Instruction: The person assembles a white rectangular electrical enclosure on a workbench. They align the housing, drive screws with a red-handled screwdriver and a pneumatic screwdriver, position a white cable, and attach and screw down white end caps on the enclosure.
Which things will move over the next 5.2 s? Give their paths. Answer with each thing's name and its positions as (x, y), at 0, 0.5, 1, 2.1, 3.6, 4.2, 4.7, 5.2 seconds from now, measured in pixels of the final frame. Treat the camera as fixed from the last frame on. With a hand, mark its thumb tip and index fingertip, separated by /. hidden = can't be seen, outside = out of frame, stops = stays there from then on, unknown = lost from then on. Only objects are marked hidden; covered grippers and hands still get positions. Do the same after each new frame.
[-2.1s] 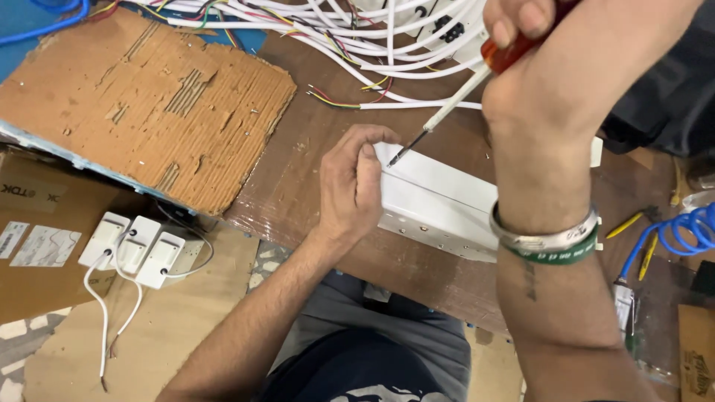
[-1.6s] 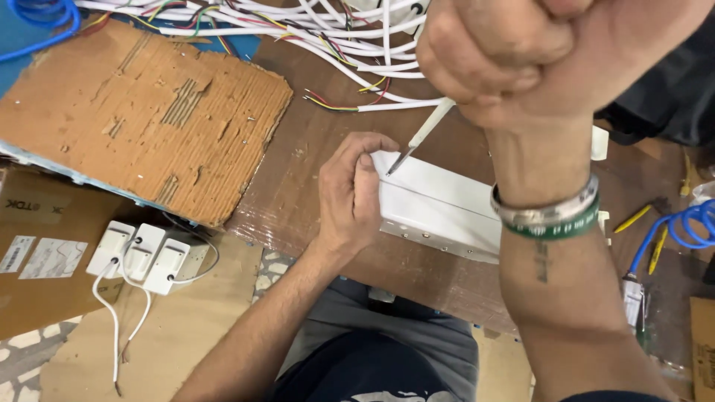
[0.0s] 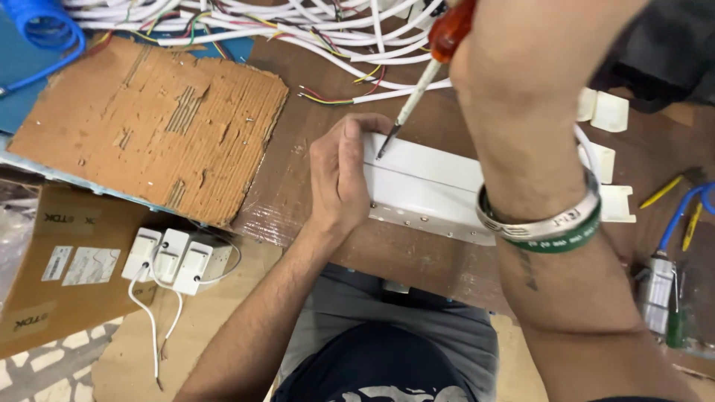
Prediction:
white rectangular electrical enclosure: (436, 192) (449, 196) (401, 239) (381, 238) (437, 163) (428, 161) (428, 161) (438, 168)
red-handled screwdriver: hidden hidden (507, 302) (561, 208) (546, 231) (515, 323) (447, 327) (447, 320)
white cable with coloured wire ends: (441, 85) (543, 103) (540, 119) (522, 132) (464, 247) stops
left hand: (347, 127)/(392, 131) (351, 160)/(363, 132) (328, 281)/(313, 241) (325, 271)/(310, 261) (365, 142)/(373, 140) (436, 317)/(442, 311) (420, 251)/(420, 242) (387, 155)/(376, 131)

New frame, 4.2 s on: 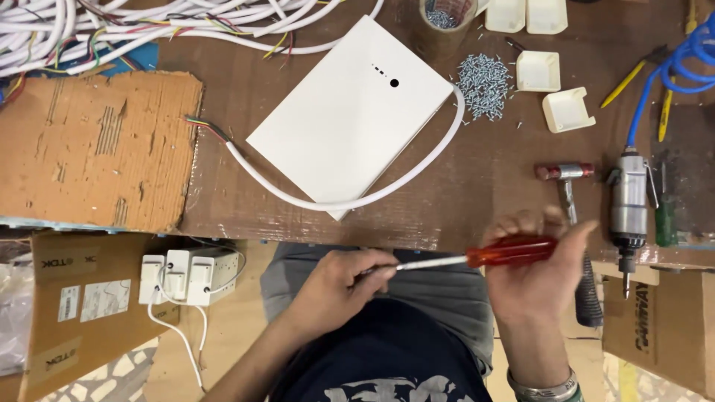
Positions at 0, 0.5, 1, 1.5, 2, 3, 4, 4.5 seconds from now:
red-handled screwdriver: (469, 259) (423, 277) (423, 270) (420, 270) (420, 270) (401, 263) (424, 265) (427, 266)
left hand: (386, 272)/(394, 265) (329, 213)/(328, 203) (306, 121)/(284, 99) (299, 118)/(282, 103) (297, 118)/(281, 103) (278, 116)/(267, 106) (333, 145)/(314, 124) (343, 127)/(292, 91)
right hand: (593, 220)/(544, 218) (446, 309)/(441, 279) (441, 302)/(441, 274) (441, 302)/(439, 275) (441, 303)/(440, 275) (426, 285)/(419, 266) (445, 284)/(441, 272) (441, 286)/(451, 270)

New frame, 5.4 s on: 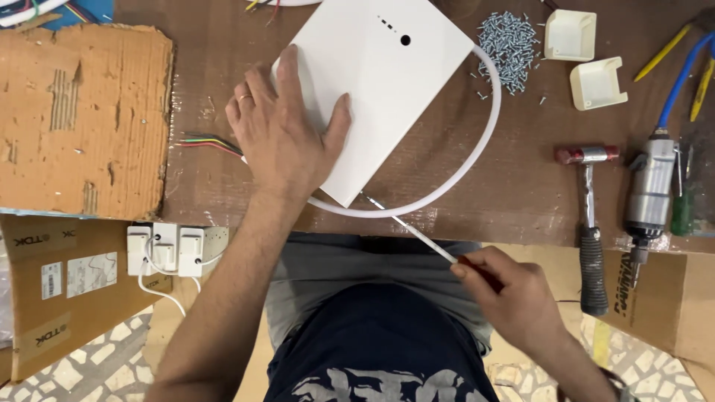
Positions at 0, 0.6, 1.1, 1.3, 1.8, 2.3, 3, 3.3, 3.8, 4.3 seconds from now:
left hand: (342, 95)/(284, 49) (333, 93)/(287, 51) (328, 92)/(281, 51) (327, 94)/(285, 53) (332, 96)/(283, 54) (329, 95)/(282, 54) (325, 97)/(287, 54) (328, 96)/(285, 51) (324, 97)/(289, 54) (320, 92)/(285, 51)
right hand: (456, 272)/(460, 268) (458, 272)/(468, 251) (457, 264)/(462, 284) (453, 269)/(462, 252) (457, 254)/(455, 268) (447, 272)/(457, 253) (449, 264)/(467, 251) (462, 257)/(459, 271) (457, 263)/(472, 244) (454, 260)/(453, 270)

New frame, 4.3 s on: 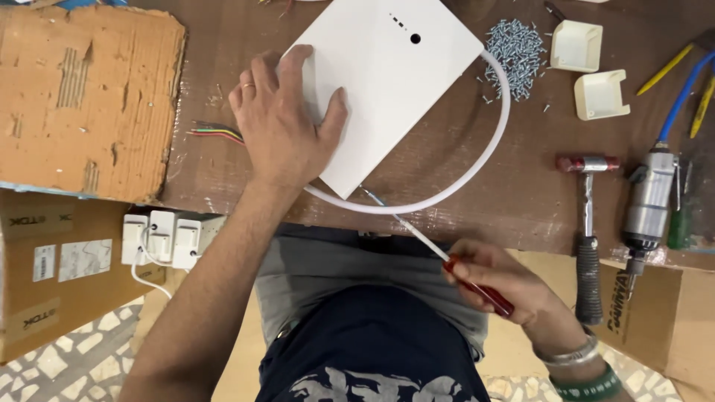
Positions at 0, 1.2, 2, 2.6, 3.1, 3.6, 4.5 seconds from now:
right hand: (456, 265)/(455, 275) (446, 272)/(453, 267) (449, 263)/(440, 279) (449, 262)/(444, 262) (444, 270)/(447, 255) (438, 272)/(448, 256) (438, 272)/(445, 258)

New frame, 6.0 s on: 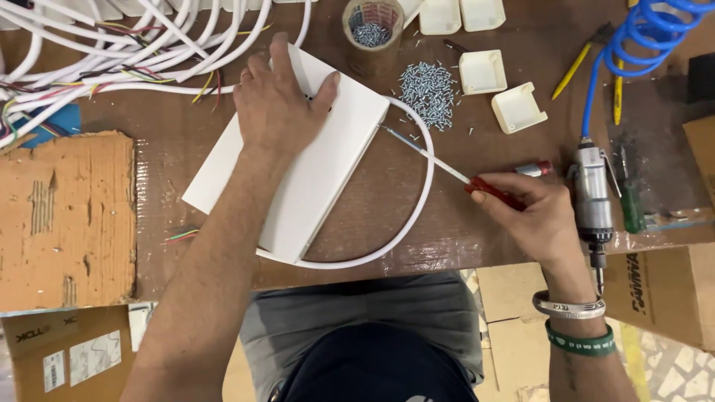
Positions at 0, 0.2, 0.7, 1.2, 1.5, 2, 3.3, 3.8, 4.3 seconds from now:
white rectangular electrical enclosure: (290, 154) (288, 154) (288, 152) (289, 153) (289, 153) (287, 150) (258, 160) (318, 210) (373, 217)
red-handled screwdriver: (458, 176) (459, 177) (458, 177) (458, 179) (461, 175) (459, 181) (547, 143) stops
white cable with coloured wire ends: (385, 248) (385, 248) (385, 248) (385, 248) (385, 248) (385, 248) (378, 267) (372, 308) (398, 309)
left hand: (332, 78)/(277, 40) (328, 74)/(271, 41) (326, 70)/(271, 39) (327, 70)/(271, 40) (328, 69)/(271, 41) (330, 66)/(268, 33) (243, 224)/(208, 219) (284, 297)/(210, 219) (304, 292)/(253, 268)
right hand: (477, 200)/(482, 179) (477, 200)/(480, 180) (475, 201)/(478, 181) (474, 200)/(481, 177) (476, 194)/(478, 173) (482, 181)/(465, 194) (302, 129)/(323, 97) (405, 264)/(447, 193) (419, 270)/(474, 223)

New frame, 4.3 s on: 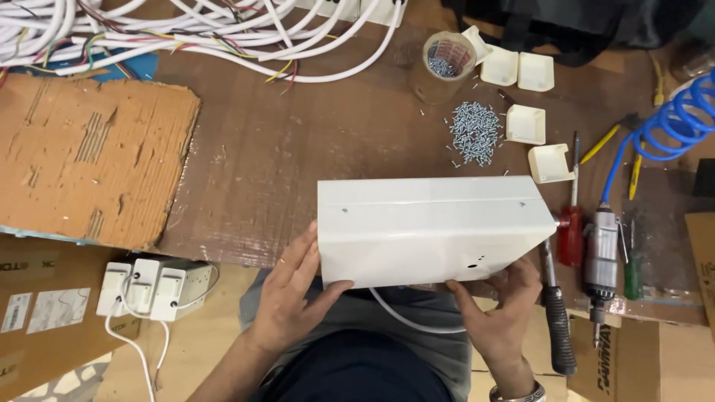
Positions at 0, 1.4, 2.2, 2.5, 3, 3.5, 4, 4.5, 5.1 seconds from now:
white rectangular electrical enclosure: (430, 229) (358, 236) (335, 160) (344, 164) (338, 199) (365, 176) (357, 184) (358, 156) (362, 151)
white cable with coloured wire ends: (413, 325) (423, 311) (436, 279) (440, 281) (439, 315) (445, 327) (435, 314) (434, 287) (428, 298)
left hand: (347, 283)/(323, 244) (320, 319)/(281, 249) (302, 256)/(249, 203) (345, 264)/(301, 176) (334, 240)/(349, 226) (350, 213)/(405, 161) (353, 231)/(395, 178) (355, 213)/(349, 165) (381, 212)/(418, 122)
right hand: (451, 288)/(511, 257) (447, 258)/(466, 236) (414, 232)/(446, 164) (414, 236)/(444, 184) (412, 326)/(423, 259) (439, 265)/(444, 232) (453, 248)/(429, 259) (410, 235)/(446, 165) (403, 237)/(442, 182)

